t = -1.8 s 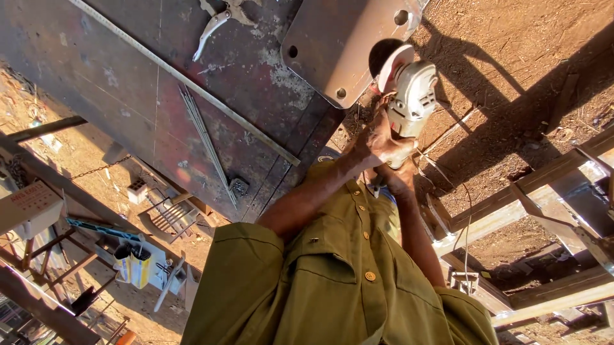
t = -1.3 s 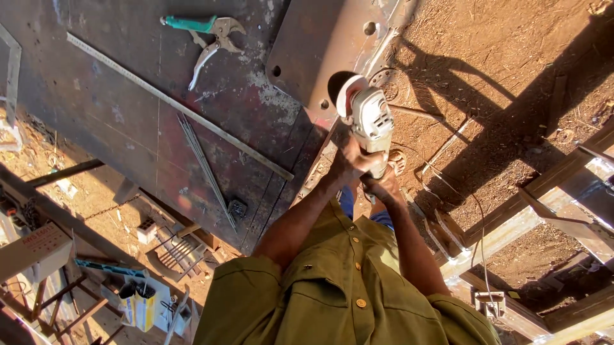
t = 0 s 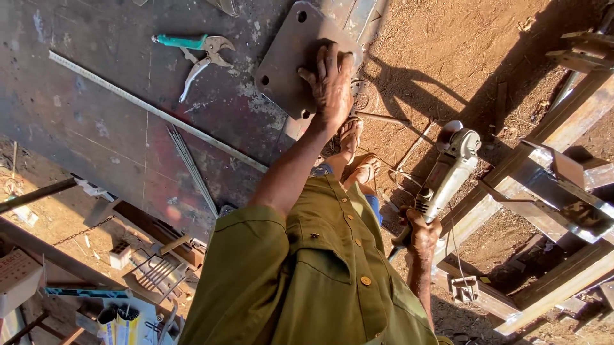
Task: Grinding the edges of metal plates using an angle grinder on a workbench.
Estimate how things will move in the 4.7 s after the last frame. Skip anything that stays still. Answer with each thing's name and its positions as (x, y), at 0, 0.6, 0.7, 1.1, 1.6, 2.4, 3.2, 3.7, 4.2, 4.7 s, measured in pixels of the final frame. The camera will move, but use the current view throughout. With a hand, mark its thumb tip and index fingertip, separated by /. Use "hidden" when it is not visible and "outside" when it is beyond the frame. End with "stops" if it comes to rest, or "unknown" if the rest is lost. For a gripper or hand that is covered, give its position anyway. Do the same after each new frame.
angle grinder: (446, 179) (461, 193) (459, 187) (448, 177) (385, 128) (419, 85) (373, 125) (395, 115) (406, 141) (455, 143)
square metal plate with four holes: (307, 62) (280, 84) (276, 57) (316, 35) (311, 37) (311, 37) (311, 37) (311, 37) (311, 37) (306, 33)
left hand: (352, 86)/(346, 53) (300, 106)/(319, 96) (293, 66)/(314, 61) (337, 7)/outside (356, 120)/(384, 137) (427, 71)/(414, 72) (377, 141)/(369, 118) (411, 115)/(395, 100) (390, 120)/(387, 112) (353, 20)/outside
right hand: (392, 230)/(405, 209) (409, 218)/(418, 222) (404, 213)/(414, 218) (400, 211)/(405, 211) (365, 176)/(378, 168) (421, 144)/(421, 142) (344, 170)/(349, 161) (379, 167)/(381, 151) (400, 186)/(398, 180) (424, 198)/(421, 191)

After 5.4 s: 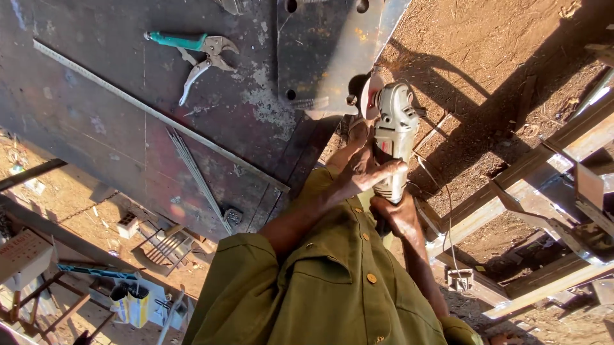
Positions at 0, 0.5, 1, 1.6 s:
angle grinder: (392, 144) (399, 127) (431, 154) (386, 137)
left hand: (403, 168)/(394, 146) (358, 104)/(359, 103) (340, 11)/outside (319, 35)/(323, 12)
right hand: (374, 202)/(378, 202) (381, 186)/(383, 183) (399, 209)/(401, 201) (355, 183)/(370, 168)

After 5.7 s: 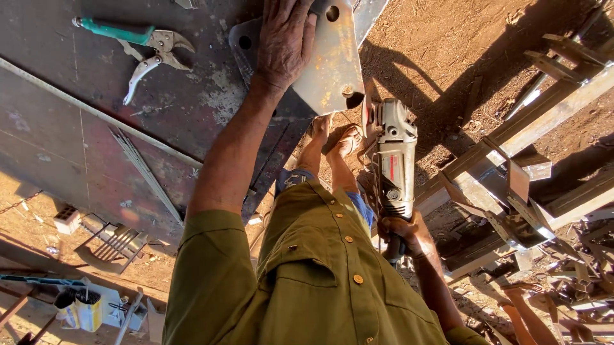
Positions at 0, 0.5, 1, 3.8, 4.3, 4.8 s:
angle grinder: (394, 163) (384, 147) (381, 130) (388, 164) (363, 149) (364, 156)
left hand: (313, 15)/outside (328, 22)/(334, 1) (327, 18)/(332, 9) unknown
right hand: (402, 222)/(390, 223) (364, 201)/(371, 191) (371, 189)/(356, 184) (383, 229)/(374, 206) (345, 209)/(340, 202) (348, 203)/(345, 198)

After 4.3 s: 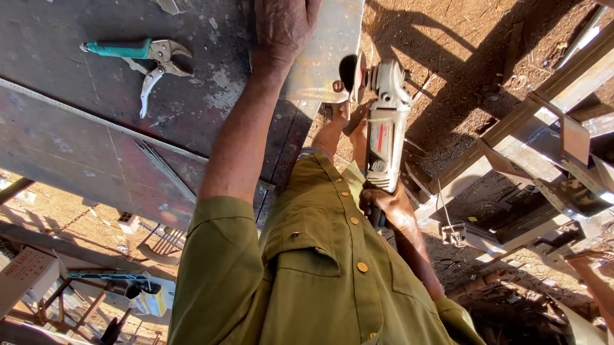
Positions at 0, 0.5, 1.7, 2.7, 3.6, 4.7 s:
angle grinder: (385, 132) (387, 139) (386, 115) (407, 156) (437, 186) (434, 201)
square metal plate with four holes: hidden (309, 31) (314, 41) (311, 45) hidden hidden
right hand: (372, 198)/(366, 190) (374, 191)/(370, 185) (364, 177)/(359, 176) (379, 211)/(377, 208) (394, 230)/(389, 234) (385, 239)/(389, 239)

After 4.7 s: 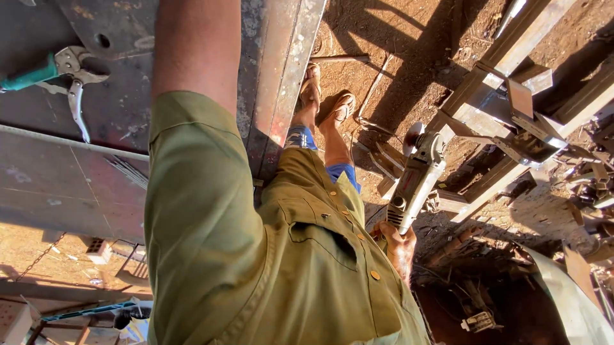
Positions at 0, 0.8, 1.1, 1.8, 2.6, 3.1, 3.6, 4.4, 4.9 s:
angle grinder: (418, 179) (413, 162) (395, 184) (455, 129) (343, 128) (340, 121) (337, 127) (338, 118) (331, 134)
square metal plate with four holes and marked lines: hidden hidden outside (280, 4) stops
right hand: (381, 221)/(384, 221) (383, 217)/(381, 219) (382, 238)/(391, 216) (395, 183)/(417, 169) (318, 172)/(327, 154) (318, 163)/(325, 151) (314, 172)/(322, 161) (329, 145)/(338, 147) (309, 131)/(319, 135)

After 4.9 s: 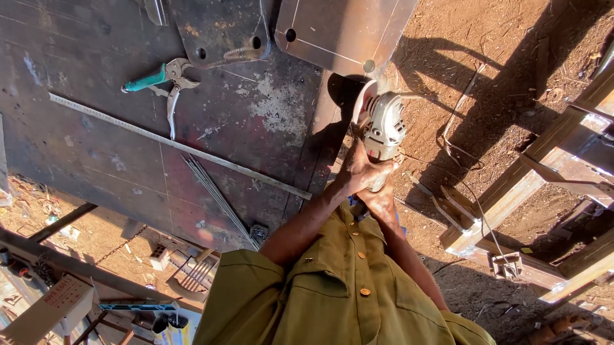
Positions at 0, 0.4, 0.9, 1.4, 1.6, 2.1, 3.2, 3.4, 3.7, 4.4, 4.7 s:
angle grinder: (382, 139) (387, 138) (390, 136) (406, 107) (416, 107) (450, 83) outside outside outside (514, 3) (506, 5)
left hand: (396, 166)/(386, 124) (396, 158)/(380, 116) (401, 162)/(388, 118) (410, 127)/(404, 100) (399, 109)/(416, 107) (425, 94)/(458, 101) outside outside outside outside outside
right hand: (359, 136)/(369, 141) (354, 125)/(368, 124) (331, 153)/(346, 148) (386, 164)/(387, 157) (386, 155)/(392, 152) (423, 138)/(432, 127) (543, 86)/(545, 71) (567, 66)/(562, 56) (599, 42)/(585, 31) (515, 107)/(516, 91) (510, 109)/(509, 97)

